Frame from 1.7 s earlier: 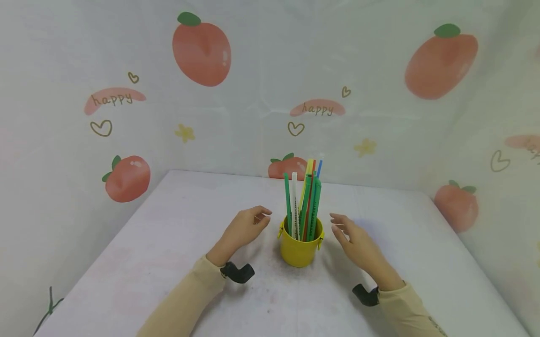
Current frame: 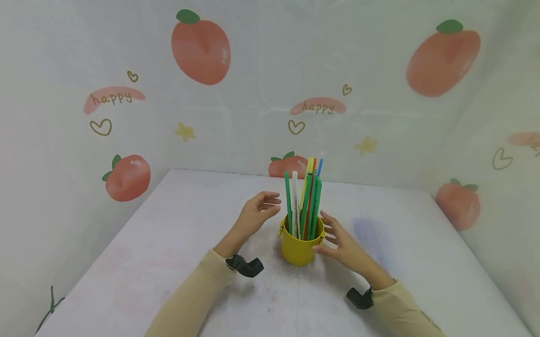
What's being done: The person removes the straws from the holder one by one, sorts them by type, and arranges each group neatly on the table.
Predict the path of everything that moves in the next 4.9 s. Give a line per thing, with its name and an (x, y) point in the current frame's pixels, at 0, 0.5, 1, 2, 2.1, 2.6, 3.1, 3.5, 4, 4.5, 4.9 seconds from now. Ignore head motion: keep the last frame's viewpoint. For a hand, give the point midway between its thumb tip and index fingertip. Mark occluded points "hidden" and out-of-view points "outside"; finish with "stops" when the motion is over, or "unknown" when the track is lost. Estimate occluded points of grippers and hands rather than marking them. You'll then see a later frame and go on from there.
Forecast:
left hand: (278, 202) (279, 203) (280, 204) (286, 206) (286, 206) (286, 207) (287, 207) (288, 210) stops
right hand: (314, 230) (311, 232) (310, 234) (309, 237) stops

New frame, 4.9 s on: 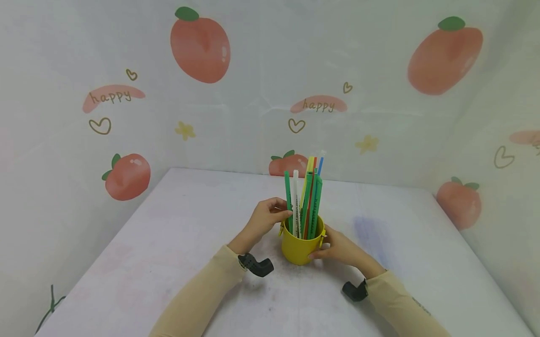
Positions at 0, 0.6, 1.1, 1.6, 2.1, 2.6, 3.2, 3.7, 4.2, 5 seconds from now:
green wrapped straw: (289, 207) (290, 207) (289, 207) (288, 204) (285, 197) (271, 173) (260, 186) (261, 215) (261, 226) (262, 228)
left hand: (288, 212) (289, 212) (288, 212) (288, 208) (284, 199) (267, 167) (255, 174) (258, 204) (259, 216) (262, 220)

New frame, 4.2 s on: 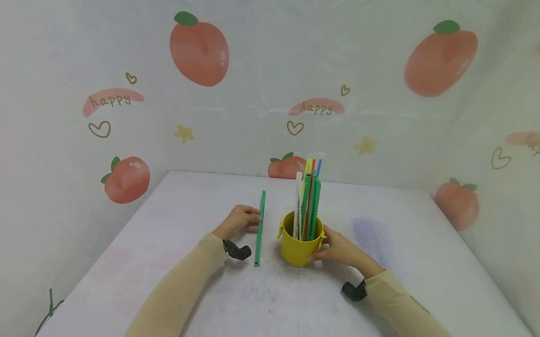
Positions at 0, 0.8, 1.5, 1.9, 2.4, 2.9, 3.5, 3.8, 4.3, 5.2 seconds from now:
left hand: (259, 218) (261, 222) (259, 223) (259, 222) (257, 220) (262, 206) (280, 194) (293, 199) (305, 206) (301, 201)

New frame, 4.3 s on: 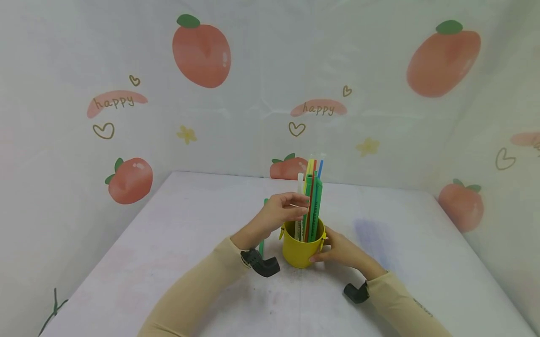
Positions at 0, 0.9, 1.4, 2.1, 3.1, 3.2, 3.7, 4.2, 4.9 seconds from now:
green wrapped straw: (307, 209) (307, 209) (307, 209) (307, 209) (316, 210) (316, 210) (315, 209) (308, 205) (291, 183)
left hand: (307, 207) (302, 202) (305, 204) (308, 208) (313, 212) (313, 212) (312, 210) (306, 204) (285, 170)

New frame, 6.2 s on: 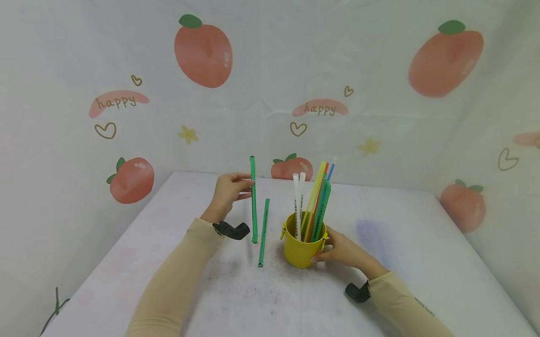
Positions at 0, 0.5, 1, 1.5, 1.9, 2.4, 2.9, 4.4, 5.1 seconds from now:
green wrapped straw: (254, 200) (252, 215) (254, 224) (256, 230) (257, 231) (256, 231) (257, 231) (257, 232) (261, 215)
left hand: (250, 179) (250, 195) (252, 207) (255, 213) (255, 214) (256, 215) (256, 215) (257, 215) (258, 205)

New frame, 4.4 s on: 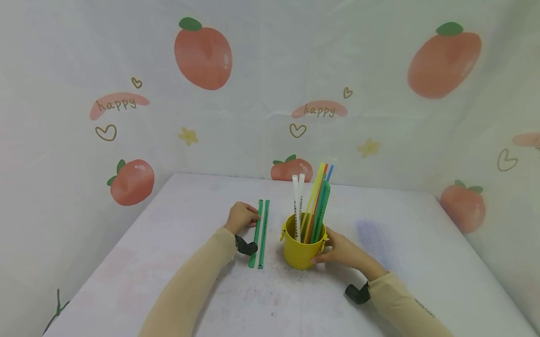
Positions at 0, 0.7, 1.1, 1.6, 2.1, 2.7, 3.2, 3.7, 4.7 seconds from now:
green wrapped straw: (256, 233) (259, 216) stops
left hand: (256, 216) (257, 206) (269, 189) (292, 193) (307, 205) (315, 214) (317, 217) (316, 217) (314, 214)

